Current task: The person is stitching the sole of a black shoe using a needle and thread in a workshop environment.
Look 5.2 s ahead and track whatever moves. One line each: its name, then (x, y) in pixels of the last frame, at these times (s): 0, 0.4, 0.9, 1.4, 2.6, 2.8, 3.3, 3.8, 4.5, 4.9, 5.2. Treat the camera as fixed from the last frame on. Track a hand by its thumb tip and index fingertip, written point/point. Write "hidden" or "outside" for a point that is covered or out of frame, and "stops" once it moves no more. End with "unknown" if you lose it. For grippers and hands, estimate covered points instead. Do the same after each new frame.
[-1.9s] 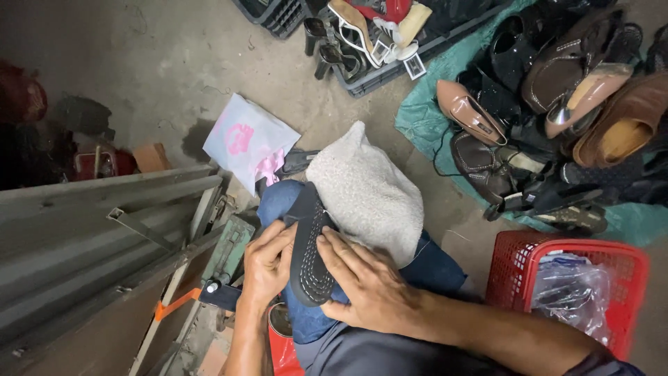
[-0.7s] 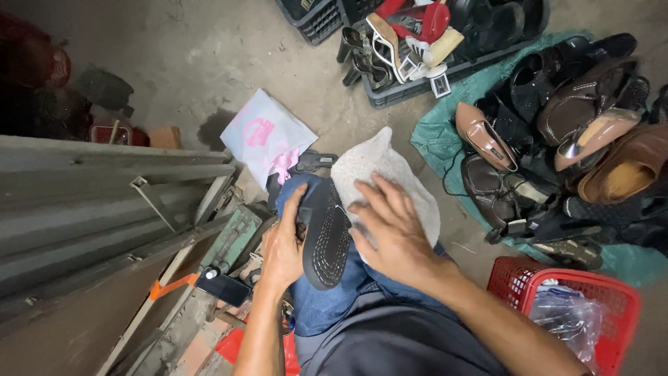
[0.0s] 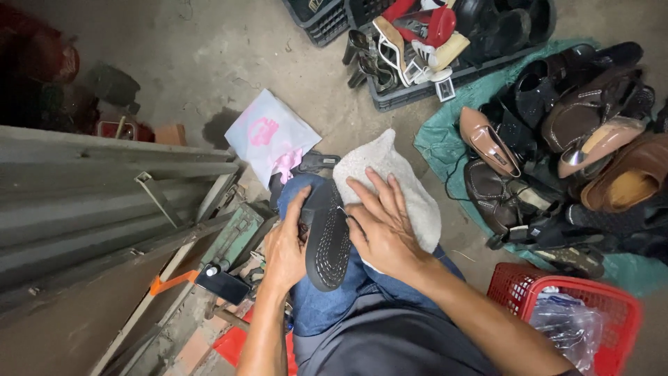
black sandal with white stitching: (326, 236) (331, 236) (332, 240) (333, 241) (328, 264) (320, 265) (341, 258) (346, 258) (346, 249) (345, 252) (332, 258)
stitching awl: (304, 231) (293, 243) (282, 258) (271, 270) (327, 243) (337, 269) (328, 256) (327, 272) (312, 262) (310, 260) (323, 279)
white thread: (343, 212) (355, 221) (351, 217) (308, 241) (337, 226) (341, 238) (335, 230) (342, 235) (333, 230) (333, 229) (372, 225)
left hand: (321, 223)/(310, 186) (319, 221)/(316, 187) (320, 227)/(317, 193) (303, 273)/(261, 241) (327, 255)/(333, 247) (342, 264)/(341, 261) (335, 257)/(331, 248) (337, 264)/(337, 261) (323, 247)/(317, 261) (324, 245)/(325, 240) (342, 264)/(344, 265)
right hand: (350, 221)/(348, 211) (370, 228)/(361, 231) (362, 226)/(347, 202) (378, 231)/(359, 228) (392, 277)/(378, 221) (383, 286)/(373, 223) (386, 280)/(377, 231) (385, 282)/(379, 235) (389, 281)/(386, 240) (389, 283)/(383, 238) (415, 257)/(413, 240)

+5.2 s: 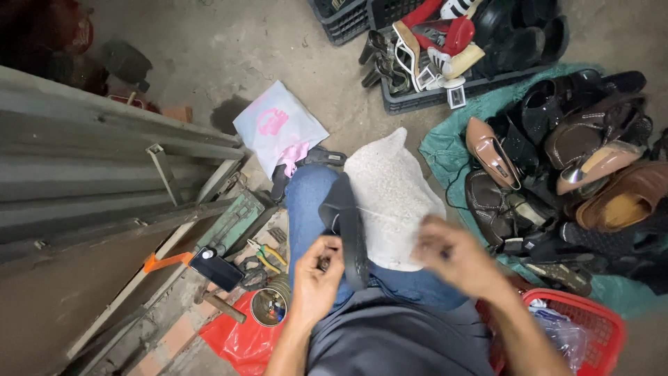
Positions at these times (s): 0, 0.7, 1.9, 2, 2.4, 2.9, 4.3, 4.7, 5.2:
black sandal with white stitching: (349, 230) (367, 223) (345, 208) (348, 207) (377, 220) (355, 229) (399, 204) (389, 207) (369, 218)
stitching awl: (325, 263) (343, 265) (360, 245) (367, 246) (347, 256) (285, 243) (360, 222) (349, 217) (345, 209)
white thread: (378, 216) (364, 228) (370, 213) (371, 213) (379, 234) (353, 224) (356, 207) stops
left hand: (345, 250)/(347, 252) (361, 255)/(365, 255) (369, 241)/(375, 244) (373, 243)/(379, 245) (362, 251)/(366, 249) (292, 260)/(291, 244) (360, 246)/(367, 220) (343, 237)/(357, 217) (340, 219)/(356, 204)
right hand: (417, 250)/(415, 235) (407, 217)/(391, 194) (445, 240)/(445, 237) (466, 237)/(471, 209) (414, 271)/(409, 275) (465, 302)/(461, 300) (416, 219)/(415, 221) (399, 229)/(405, 237) (373, 252)/(382, 207)

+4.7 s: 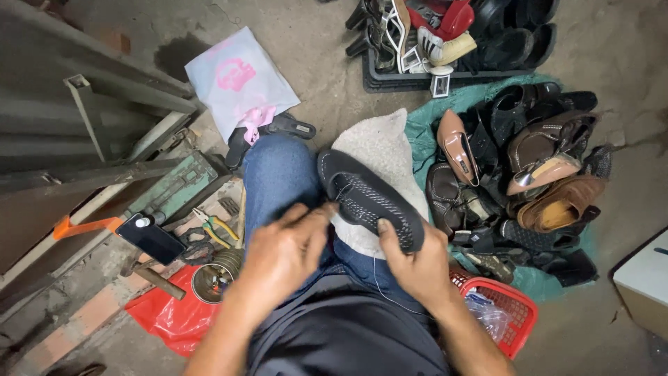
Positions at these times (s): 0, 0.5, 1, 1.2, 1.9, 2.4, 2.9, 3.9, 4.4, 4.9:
black sandal with white stitching: (369, 200) (346, 209) (321, 212) (320, 213) (321, 217) (309, 224) (325, 220) (347, 219) stops
stitching awl: (330, 207) (324, 197) (299, 201) (307, 196) (290, 206) (279, 212) (242, 244) (305, 262) (306, 226) (315, 237)
white thread: (342, 193) (342, 193) (342, 193) (390, 270) (350, 190) (347, 197) (302, 216) (324, 222) (325, 214) (332, 213)
left hand: (321, 228)/(338, 208) (318, 208)/(336, 193) (306, 208)/(307, 198) (307, 205)/(311, 199) (312, 201)/(307, 206) (296, 214)/(274, 206) (278, 241)/(239, 235) (326, 252)/(323, 252) (316, 219)/(313, 211) (328, 232)/(322, 247)
right hand: (382, 226)/(385, 234) (350, 246)/(368, 201) (364, 254)/(361, 207) (353, 209)/(359, 197) (353, 198)/(346, 188) (357, 209)/(353, 179) (371, 229)/(355, 225) (349, 284)/(365, 206) (369, 272)/(378, 247) (366, 278)/(377, 244)

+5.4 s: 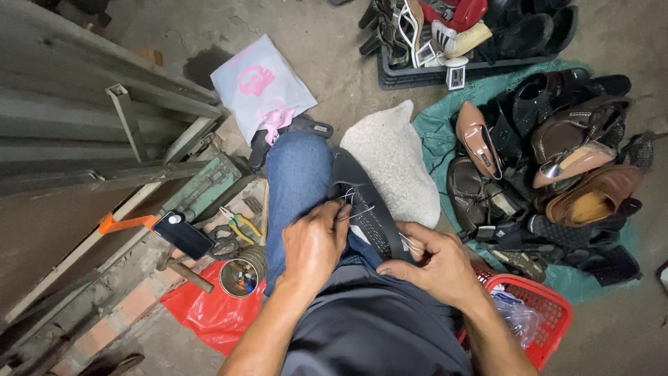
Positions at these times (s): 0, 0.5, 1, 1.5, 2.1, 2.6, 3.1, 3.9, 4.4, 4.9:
black sandal with white stitching: (366, 207) (369, 207) (369, 206) (378, 205) (377, 205) (387, 209) (383, 206) (392, 188) (392, 188) (384, 195)
stitching awl: (338, 214) (336, 219) (335, 220) (342, 248) (337, 248) (351, 259) (342, 247) (362, 203) (358, 200) (347, 198)
white thread: (354, 204) (348, 199) (348, 200) (446, 198) (353, 209) (367, 218) (357, 220) (367, 161) stops
left hand: (346, 209)/(343, 209) (345, 213)/(344, 210) (349, 215)/(350, 211) (362, 239)/(366, 241) (360, 237)/(367, 240) (366, 251)/(375, 245) (357, 239)/(366, 236) (353, 234)/(366, 203) (352, 234)/(363, 201) (337, 215)/(357, 196)
right hand: (381, 267)/(389, 231) (385, 268)/(392, 231) (388, 264)/(395, 228) (513, 191)/(516, 213) (422, 263)/(419, 224) (444, 269)/(441, 262) (409, 241)/(414, 239) (422, 200)/(430, 225) (420, 202)/(428, 227) (398, 223)/(400, 212)

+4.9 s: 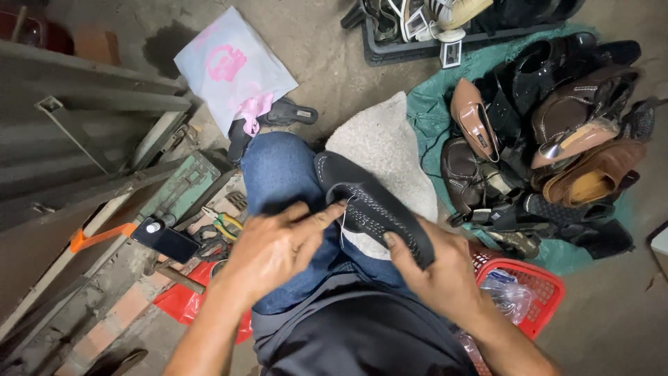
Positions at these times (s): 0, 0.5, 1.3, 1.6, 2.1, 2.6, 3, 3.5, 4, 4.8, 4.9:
black sandal with white stitching: (373, 207) (335, 215) (305, 217) (320, 215) (300, 221) (322, 215) (318, 219) (353, 217) (354, 211) (371, 209) (370, 213)
stitching awl: (333, 211) (304, 200) (273, 206) (283, 208) (244, 221) (262, 244) (269, 249) (312, 225) (314, 220) (330, 255) (330, 256)
white thread: (343, 221) (343, 221) (390, 192) (376, 189) (359, 196) (302, 226) (288, 233) (315, 220) (325, 208) (441, 199) (443, 217)
left hand: (322, 232)/(343, 208) (306, 213)/(319, 202) (289, 200)/(284, 207) (293, 204)/(288, 203) (276, 227)/(242, 223) (291, 236)/(269, 237) (288, 236)/(295, 222) (323, 219)/(327, 212) (330, 214)/(331, 206) (354, 244)/(357, 251) (352, 245)/(358, 253)
right hand: (390, 240)/(392, 225) (318, 276)/(351, 218) (377, 229)/(360, 234) (354, 199)/(345, 184) (359, 212)/(351, 184) (403, 244)/(388, 259) (320, 280)/(337, 191) (367, 269)/(364, 234) (377, 273)/(384, 239) (513, 168)/(510, 200) (526, 183)/(503, 211)

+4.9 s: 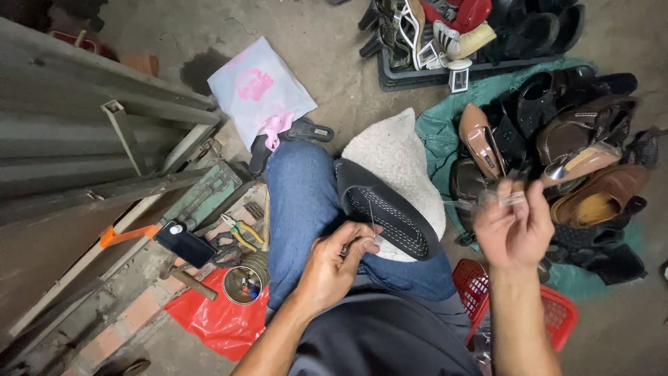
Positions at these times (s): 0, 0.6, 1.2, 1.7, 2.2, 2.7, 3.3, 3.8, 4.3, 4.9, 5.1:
black sandal with white stitching: (385, 210) (383, 208) (391, 198) (391, 197) (379, 207) (334, 210) (330, 214) (337, 216) (333, 219) (347, 208) (360, 211)
stitching awl: (348, 249) (351, 243) (356, 217) (361, 211) (349, 208) (311, 197) (300, 213) (302, 217) (275, 245) (317, 238) (320, 250)
white thread: (453, 203) (370, 213) (369, 199) (369, 199) (369, 199) (371, 199) (373, 198) (364, 202) (317, 219) (335, 209) (344, 213)
left hand: (368, 238)/(373, 247) (369, 235)/(373, 235) (349, 248)/(356, 217) (352, 240)/(364, 212) (338, 222)/(356, 209) (316, 209)/(318, 204) (312, 209)/(311, 212) (318, 220)/(307, 212) (301, 241)/(271, 241) (337, 229)/(338, 225) (339, 241)/(335, 252)
right hand: (527, 184)/(507, 209) (423, 255)/(431, 254) (422, 208)/(422, 233) (423, 206)/(425, 232) (390, 233)/(400, 214) (378, 245)/(386, 213) (385, 229)/(375, 235) (368, 215)/(358, 183) (389, 230)/(374, 232) (351, 264)/(366, 183) (378, 266)/(383, 215)

